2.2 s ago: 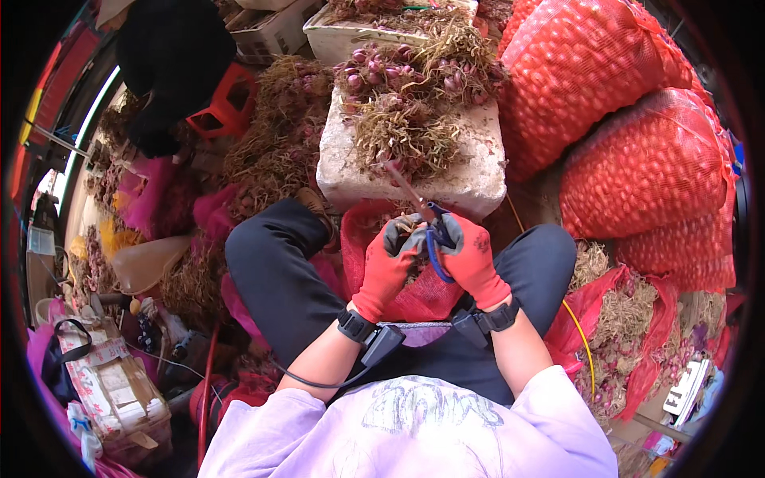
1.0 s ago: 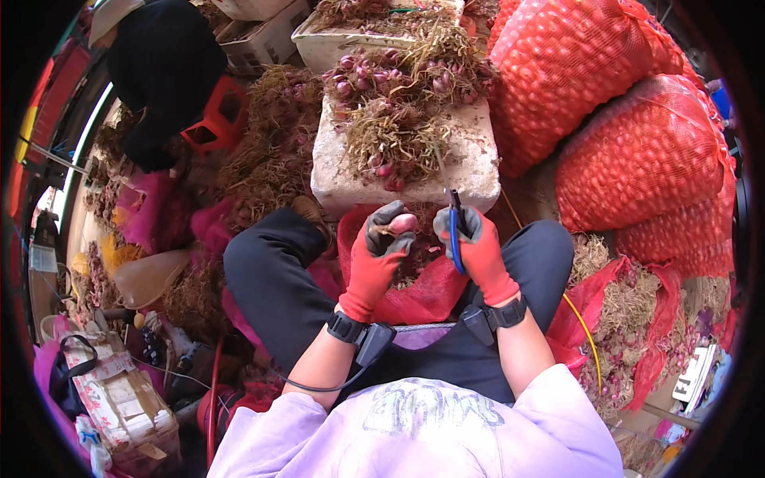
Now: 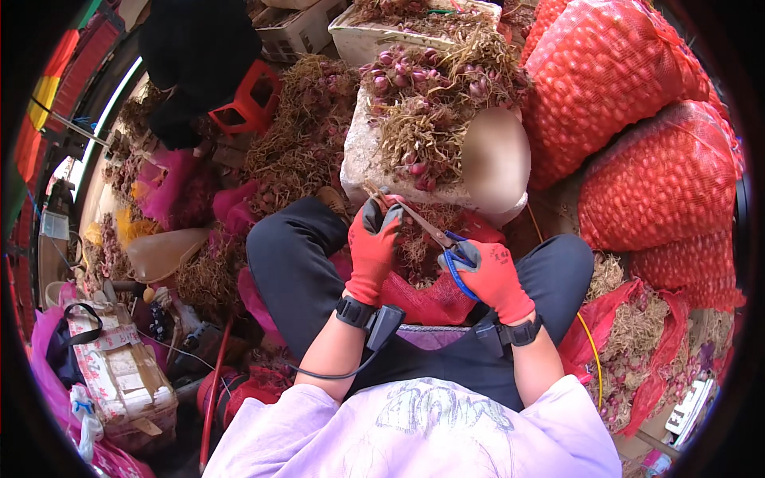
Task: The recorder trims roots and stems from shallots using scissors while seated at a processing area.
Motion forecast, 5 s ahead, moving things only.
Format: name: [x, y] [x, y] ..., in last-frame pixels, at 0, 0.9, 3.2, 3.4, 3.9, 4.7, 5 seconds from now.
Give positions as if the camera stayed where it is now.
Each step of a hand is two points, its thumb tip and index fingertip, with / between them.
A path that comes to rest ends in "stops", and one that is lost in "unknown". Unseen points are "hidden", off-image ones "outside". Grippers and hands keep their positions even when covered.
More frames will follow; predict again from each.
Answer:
blue-handled scissors: [443, 241] [447, 218] [474, 209] [451, 223] [463, 218] [450, 218] [462, 218]
shallot with dry stem: [392, 203] [435, 228] [425, 221] [438, 235] [445, 232] [433, 239] [423, 232]
left hand: [397, 215]/[396, 200] [443, 255]/[440, 224] [417, 226]/[413, 194] [429, 250]/[434, 216] [445, 246]/[452, 222] [432, 249]/[430, 228] [422, 240]/[419, 229]
right hand: [446, 262]/[454, 255] [449, 242]/[459, 224] [459, 245]/[468, 227] [451, 245]/[458, 223] [453, 243]/[459, 224] [433, 241]/[441, 227] [445, 241]/[457, 225]

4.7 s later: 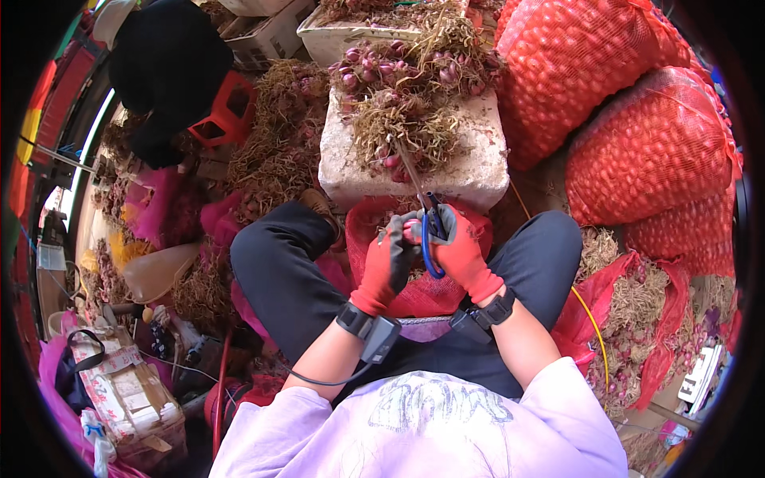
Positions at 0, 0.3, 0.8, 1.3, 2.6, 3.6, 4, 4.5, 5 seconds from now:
blue-handled scissors: [427, 208] [439, 206] [434, 212] [431, 212] [418, 228] [458, 205] [454, 202] [436, 207] [409, 225]
shallot with dry stem: [412, 231] [404, 225] [394, 234] [404, 231] [364, 207] [423, 217] [400, 206] [407, 221] [353, 196]
left hand: [414, 241]/[410, 220] [403, 233]/[399, 222] [383, 213]/[398, 228] [392, 221]/[400, 223] [343, 198]/[362, 203] [412, 225]/[415, 204] [390, 224]/[384, 201] [405, 229]/[399, 198] [358, 209]/[347, 187]
right hand: [411, 233]/[419, 218] [424, 232]/[435, 214] [428, 238]/[426, 227] [426, 233]/[430, 222] [424, 249]/[441, 231] [430, 232]/[431, 205] [435, 223]/[432, 209] [422, 227]/[424, 214] [418, 259]/[433, 224]

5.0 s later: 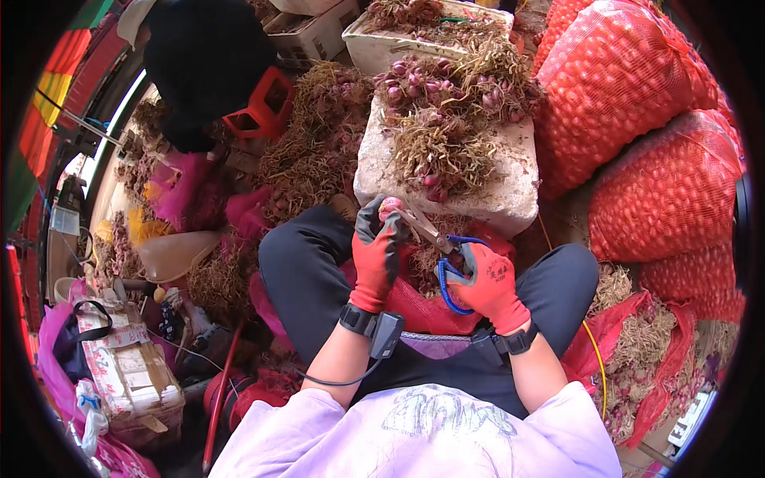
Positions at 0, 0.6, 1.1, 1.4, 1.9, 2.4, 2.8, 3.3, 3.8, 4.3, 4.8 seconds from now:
blue-handled scissors: [441, 244] [466, 234] [457, 242] [464, 246] [491, 240] [509, 208] [513, 196] [502, 185] [487, 208] [452, 209] [479, 226]
shallot with dry stem: [391, 209] [404, 213] [400, 208] [404, 221] [232, 230] hidden hidden hidden hidden hidden hidden
shallot with bushy roots: [436, 195] [436, 195] [436, 195] [436, 195] [436, 195] [436, 195] [432, 190] [413, 208] [413, 185] [417, 185] [455, 233]
left hand: [395, 222]/[386, 199] [405, 227]/[399, 197] [399, 219]/[392, 193] [400, 221]/[405, 200] [218, 241]/[219, 223] [244, 252]/[253, 247] [435, 196]/[426, 181] [419, 209]/[414, 198] [422, 190]/[412, 184] [405, 197]/[403, 193] [436, 235]/[451, 230]
right hand: [446, 278]/[464, 246] [460, 257]/[475, 241] [461, 267]/[477, 246] [470, 268]/[487, 251] [479, 258]/[494, 250] [499, 225]/[492, 215] [505, 202]/[500, 203] [490, 198]/[496, 207] [483, 217]/[479, 227] [448, 207]/[445, 226] [469, 228]/[462, 230]

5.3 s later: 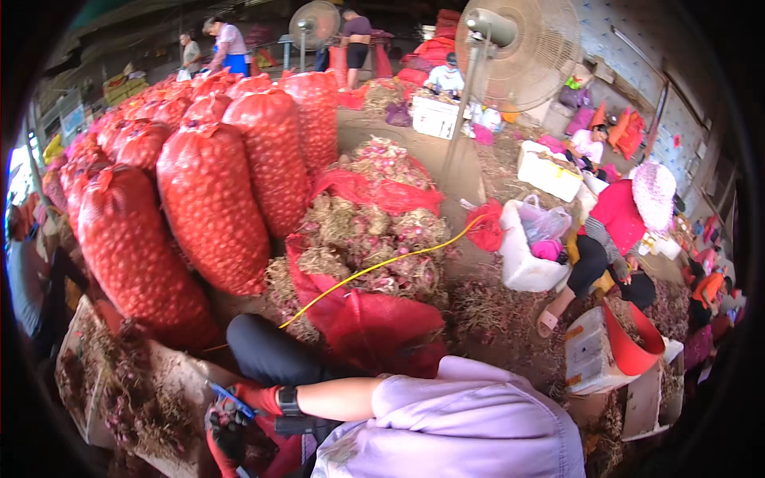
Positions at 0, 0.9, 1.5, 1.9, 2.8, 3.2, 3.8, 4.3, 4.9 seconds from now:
blue-handled scissors: [227, 397] [182, 372] [185, 402] [199, 399] [232, 401] [229, 405] [214, 406] [229, 420] [229, 411]
shallot with bushy roots: [224, 417] [197, 413] [208, 429] [215, 429] [229, 415] [226, 420] [223, 425] [230, 427] [233, 419]
left hand: [229, 417]/[226, 412] [208, 421]/[193, 408] [203, 433]/[206, 426] [217, 431]/[210, 424] [236, 424]/[221, 413] [213, 426]/[222, 419] [223, 430]/[228, 434] [235, 431]/[224, 428] [235, 423]/[234, 423]
right hand: [223, 397]/[221, 406] [192, 389]/[190, 396] [198, 419]/[194, 419] [209, 417]/[203, 414] [221, 404]/[225, 411] [226, 417]/[225, 415] [225, 424]/[216, 418] [238, 423]/[230, 415] [240, 420]/[228, 415]

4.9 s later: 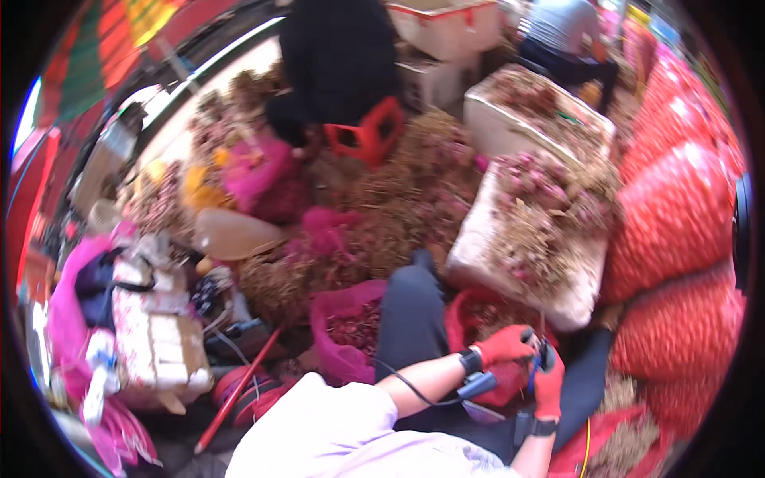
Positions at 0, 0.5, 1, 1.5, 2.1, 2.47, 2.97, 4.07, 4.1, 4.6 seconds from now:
blue-handled scissors: [543, 347] [550, 366] [561, 354] [559, 343] [559, 330] [566, 318] [581, 335] [562, 345] stops
shallot with bushy roots: [533, 347] [537, 351] [541, 355] [538, 347] [548, 343] [554, 340] [561, 336] [537, 355] [539, 357] [542, 346]
left hand: [531, 351]/[529, 345] [526, 359]/[530, 351] [534, 362]/[532, 359] [533, 340]/[527, 347] [542, 339]/[537, 332] [543, 332]/[540, 329] [517, 353]/[514, 347] [529, 346]/[529, 347] [529, 347]/[530, 349] [535, 334]/[537, 329]
right hand: [532, 357]/[538, 341] [542, 354]/[540, 350] [552, 363]/[546, 351] [549, 344]/[541, 338] [527, 322]/[525, 313] [527, 321]/[522, 314] [562, 339]/[559, 328] [550, 349]/[545, 341] [551, 349]/[544, 342] [558, 347]/[550, 341]

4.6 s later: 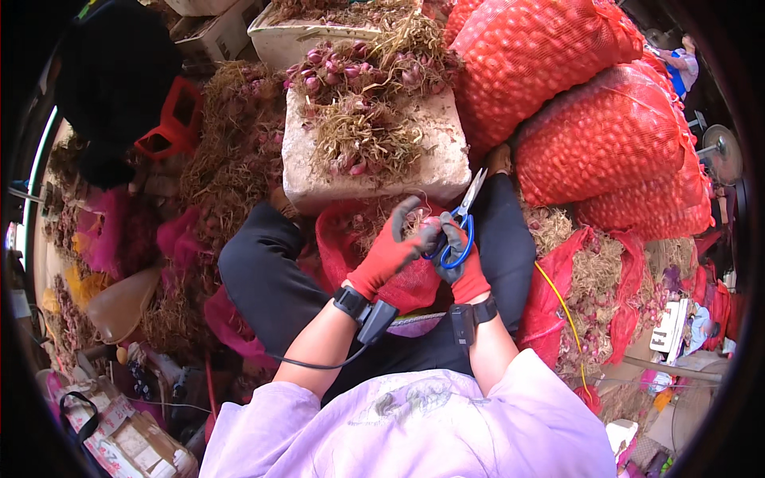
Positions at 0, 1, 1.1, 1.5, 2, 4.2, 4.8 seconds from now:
blue-handled scissors: [460, 216] [452, 210] [456, 214] [445, 223] [414, 269] [450, 211] [441, 220]
shallot with bushy roots: [432, 228] [422, 223] [426, 230] [401, 213] [375, 204] [417, 235] [422, 231]
left hand: [416, 220]/[417, 213] [379, 220]/[373, 208] [405, 225]/[402, 208] [390, 203]/[398, 209] [382, 210]/[380, 202] [388, 210]/[405, 217] [417, 242]/[409, 202]
right hand: [450, 221]/[438, 219] [435, 227]/[424, 220] [442, 231]/[433, 219] [444, 238]/[431, 234] [423, 287]/[408, 290] [431, 231]/[424, 222] [421, 243]/[428, 223]

